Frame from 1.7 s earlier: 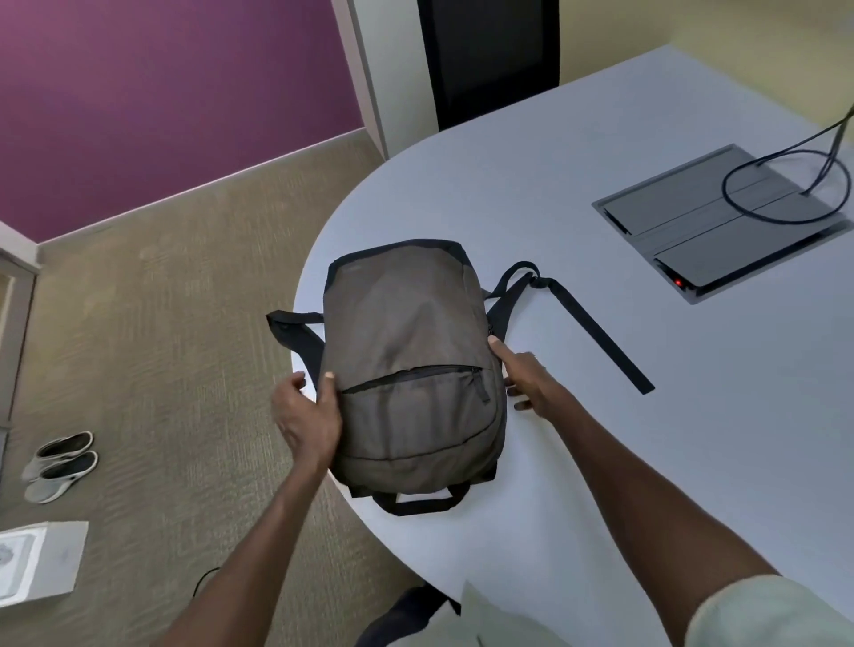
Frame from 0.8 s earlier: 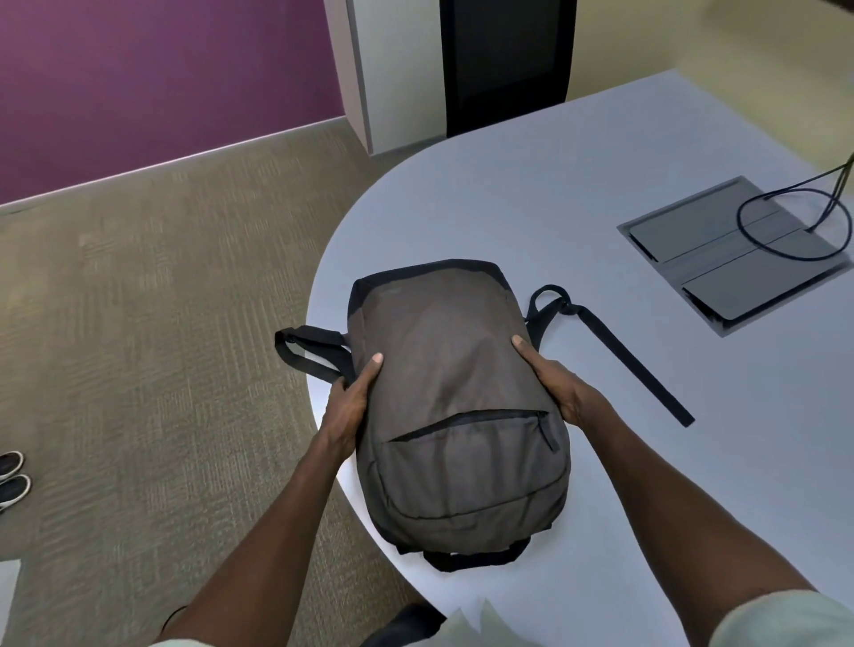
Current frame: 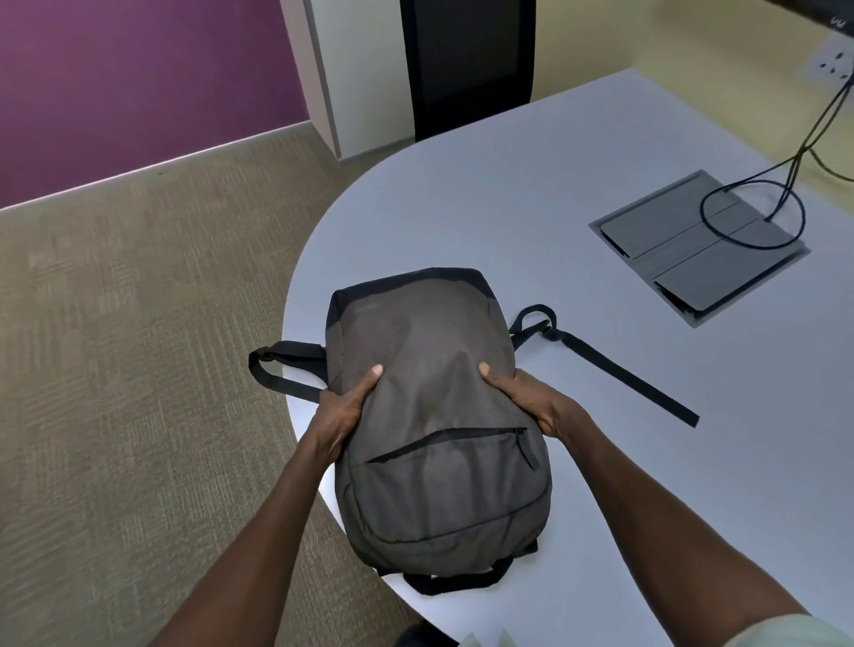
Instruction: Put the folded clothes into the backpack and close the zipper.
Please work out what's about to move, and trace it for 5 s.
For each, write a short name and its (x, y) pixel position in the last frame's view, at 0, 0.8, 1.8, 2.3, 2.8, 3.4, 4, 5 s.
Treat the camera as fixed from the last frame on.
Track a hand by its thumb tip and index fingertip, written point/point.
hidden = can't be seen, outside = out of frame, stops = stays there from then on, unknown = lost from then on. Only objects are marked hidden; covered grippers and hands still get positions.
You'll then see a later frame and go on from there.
gray-brown backpack: (435, 419) (489, 468) (764, 465) (850, 446) outside outside outside outside
left hand: (379, 365)/(341, 382) (480, 437)/(438, 411) outside/(840, 398) outside outside outside outside outside
right hand: (476, 366)/(481, 374) (561, 473)/(570, 423) outside outside outside outside outside outside

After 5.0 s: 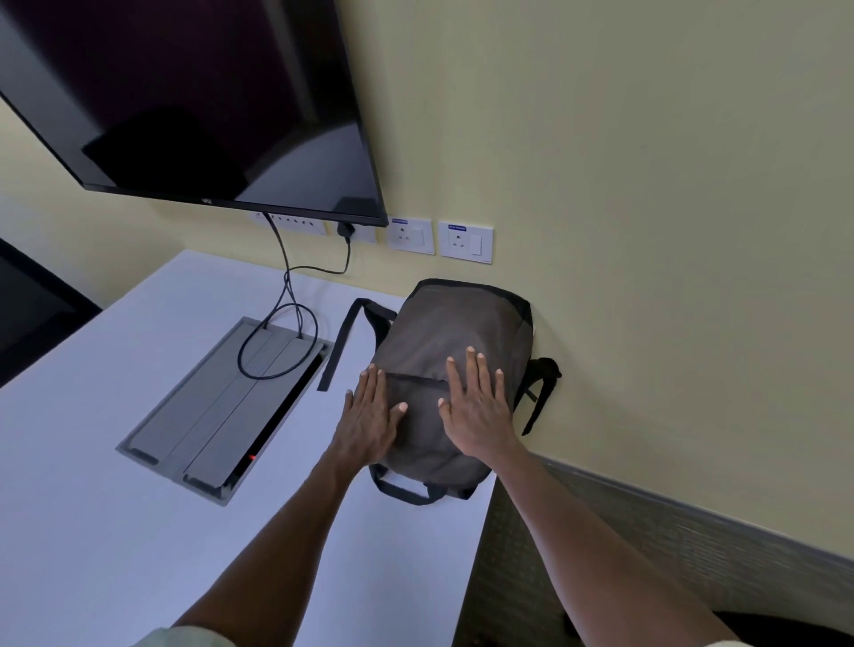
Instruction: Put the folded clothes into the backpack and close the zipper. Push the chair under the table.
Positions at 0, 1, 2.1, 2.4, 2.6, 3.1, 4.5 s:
left hand: (404, 400)/(378, 370) outside/(210, 588) unknown
right hand: (441, 398)/(456, 361) outside/(398, 594) unknown

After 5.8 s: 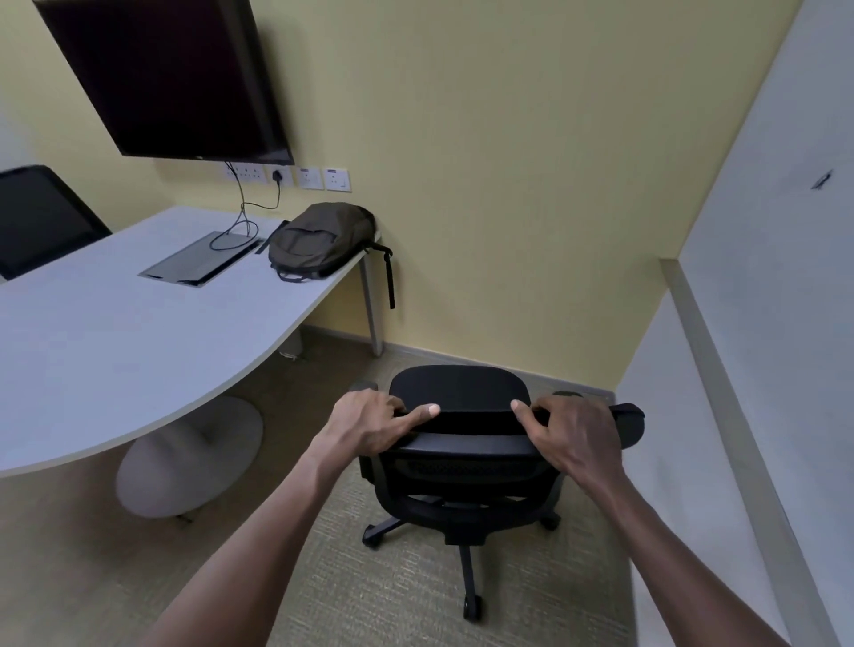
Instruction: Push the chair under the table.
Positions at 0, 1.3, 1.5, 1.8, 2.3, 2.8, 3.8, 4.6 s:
black wheeled office chair: (467, 467) (386, 382) (378, 369) (365, 356) (356, 335) (353, 316) (347, 304) (339, 295)
left hand: (438, 410)/(383, 431) (358, 302)/(341, 326) (353, 289)/(336, 312) (348, 272)/(332, 292) (338, 247)/(325, 269) (363, 239)/(336, 246) (363, 222)/(331, 234) (355, 215)/(329, 229)
right hand: (517, 399)/(539, 425) (421, 291)/(436, 306) (411, 276)/(425, 287) (393, 260)/(398, 272) (375, 239)/(379, 248) (372, 219)/(377, 228) (358, 210)/(361, 218) (353, 199)/(352, 211)

